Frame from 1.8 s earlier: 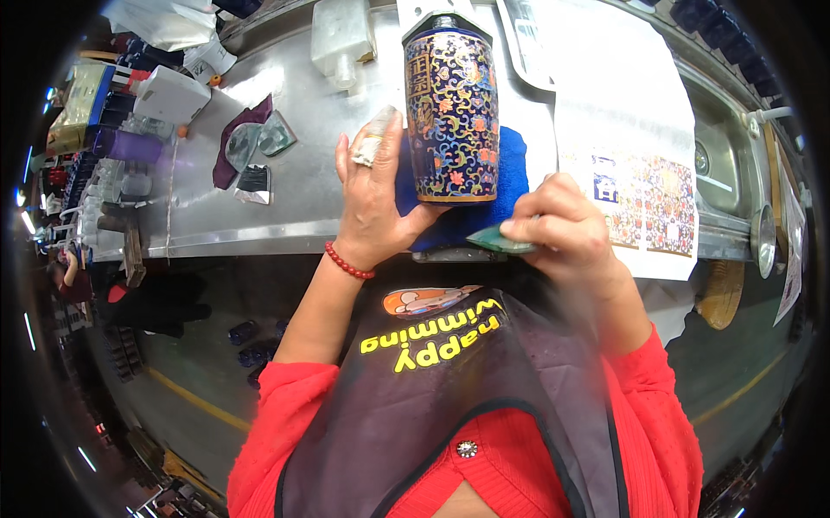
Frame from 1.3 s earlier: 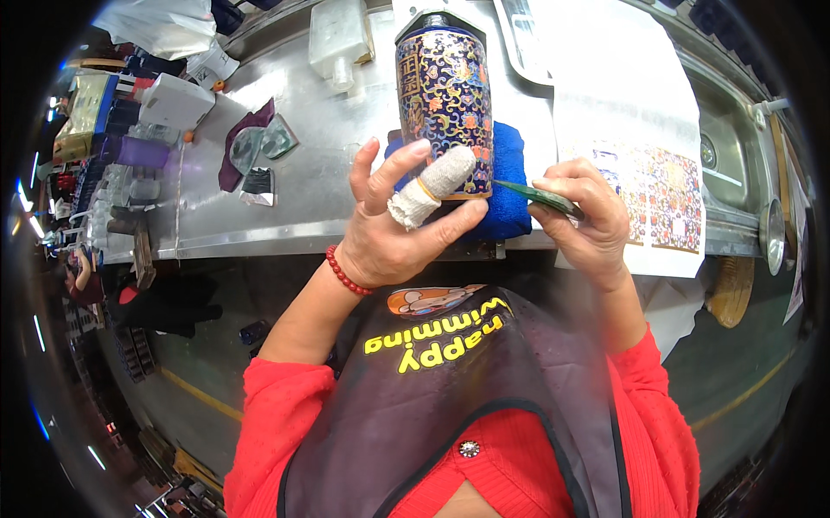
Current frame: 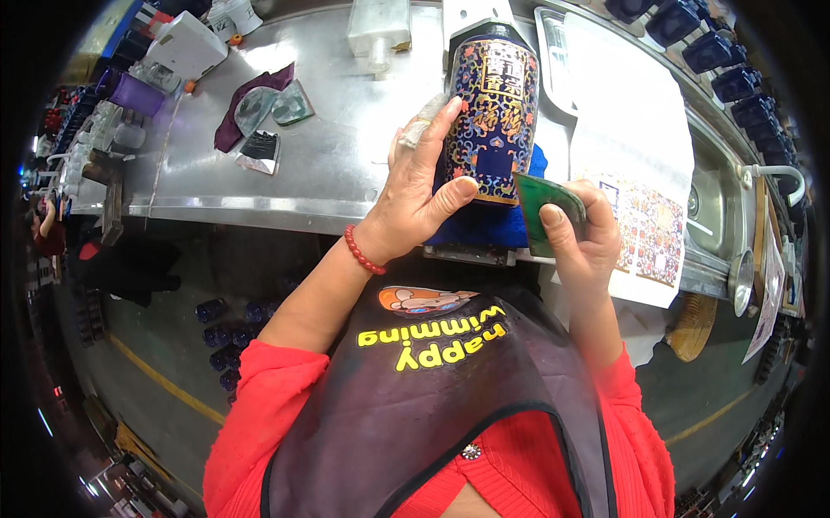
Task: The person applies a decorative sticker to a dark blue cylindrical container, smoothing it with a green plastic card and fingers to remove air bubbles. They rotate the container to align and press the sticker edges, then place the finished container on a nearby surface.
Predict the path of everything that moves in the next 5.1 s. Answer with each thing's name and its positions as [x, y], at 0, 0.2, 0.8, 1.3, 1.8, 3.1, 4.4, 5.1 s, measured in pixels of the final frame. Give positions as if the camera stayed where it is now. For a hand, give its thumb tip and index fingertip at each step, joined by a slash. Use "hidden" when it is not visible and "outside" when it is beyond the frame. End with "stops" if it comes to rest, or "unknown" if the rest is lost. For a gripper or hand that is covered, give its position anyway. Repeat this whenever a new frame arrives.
green plastic scraper card: [546, 210] [548, 197] [564, 202] hidden hidden hidden hidden hidden
left hand: [479, 191]/[455, 106] [471, 185]/[450, 104] [471, 206]/[458, 109] [501, 195]/[454, 98] [473, 224]/[445, 135] [503, 199]/[462, 83] [517, 157]/[473, 49] [515, 132]/[495, 42]
right hand: [540, 207]/[551, 195] [529, 207]/[545, 187] [558, 199]/[567, 177] [548, 225]/[528, 180] [525, 233]/[500, 196] [503, 152]/[520, 92] [506, 113]/[516, 56] [527, 121]/[547, 64]

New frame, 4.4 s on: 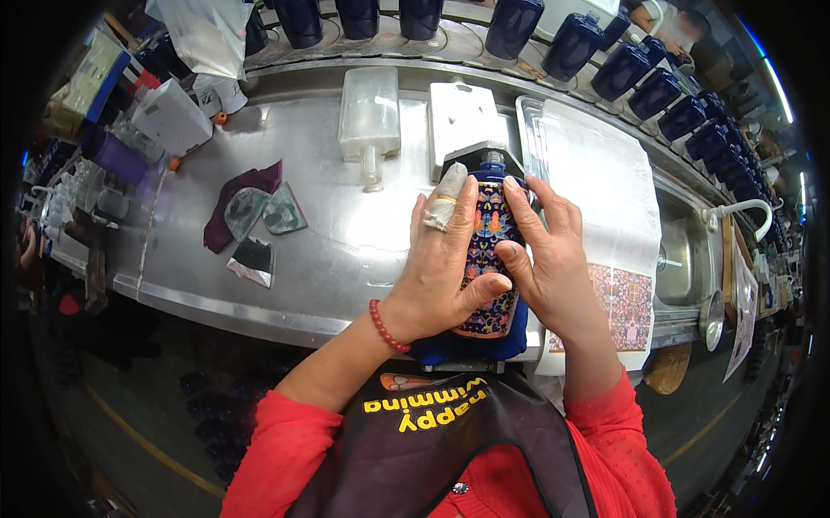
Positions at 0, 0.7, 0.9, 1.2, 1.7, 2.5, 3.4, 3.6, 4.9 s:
green plastic scraper card: hidden hidden [558, 223] [499, 307] [514, 239] [505, 337] [541, 280] [554, 285] [538, 278]
left hand: [510, 295]/[470, 180] [508, 271]/[491, 174] [515, 297]/[522, 206] [475, 361]/[472, 301] [471, 325]/[442, 254] [473, 325]/[465, 259] [482, 323]/[480, 218] [497, 261]/[514, 186] [470, 143]/[473, 148]
right hand: [498, 245]/[510, 186] [515, 248]/[536, 191] [540, 232]/[554, 205] [507, 296]/[503, 282] [517, 267]/[512, 250] [507, 323]/[503, 305] [542, 271]/[544, 260] [553, 277]/[552, 267] [537, 270]/[534, 259]

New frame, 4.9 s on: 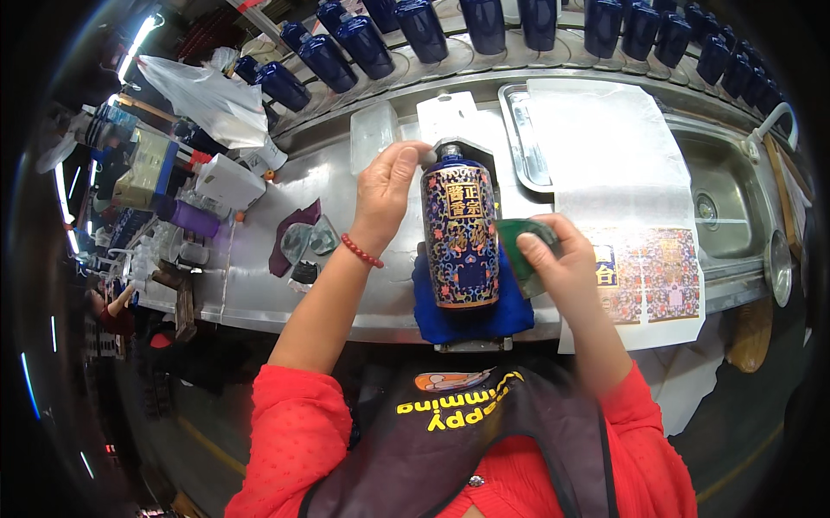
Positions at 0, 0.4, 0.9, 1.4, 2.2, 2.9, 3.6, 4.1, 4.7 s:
dark blue bottle with ornate patterned sticker: [460, 231] [463, 227] [434, 246] [435, 238] [436, 227] [441, 223] [445, 222] [448, 216] [294, 363]
green plastic scraper card: [524, 251] [510, 329] [541, 289] [508, 317] [548, 301] [554, 281] [563, 264] [555, 254] [485, 304]
left hand: [416, 150]/[437, 151] [448, 136]/[474, 150] [363, 173]/[394, 174] [363, 180]/[386, 174] [360, 164]/[368, 178] [361, 177]/[372, 181] [367, 180]/[371, 194] [367, 180]/[367, 200] [270, 346]/[245, 344]
right hand: [517, 243]/[519, 235] [515, 302]/[504, 294] [549, 261]/[532, 247] [527, 318]/[517, 311] [552, 269]/[534, 261] [559, 252]/[536, 242] [566, 233]/[550, 230] [561, 224]/[544, 222] [468, 262]/[459, 257]

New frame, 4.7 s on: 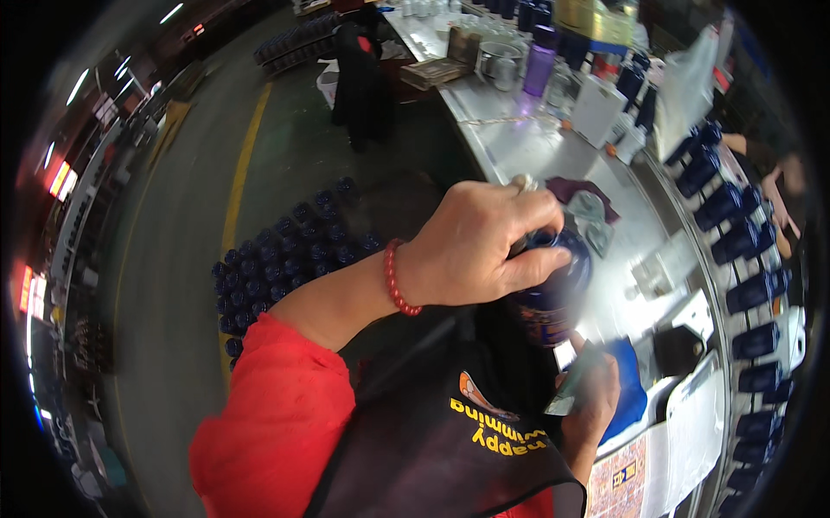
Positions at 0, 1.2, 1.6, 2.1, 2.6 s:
dark blue bottle with ornate patterned sticker: [550, 285] [346, 234] [343, 250] hidden hidden
left hand: [557, 258]/[547, 228] [346, 227]/[337, 228] [339, 238]/[327, 244] [370, 270]/[364, 254] [354, 308]/[354, 302]
right hand: [600, 367]/[595, 354] [562, 260]/[550, 214] [555, 263]/[556, 224] [479, 231]/[477, 193] [785, 219]/[795, 232]

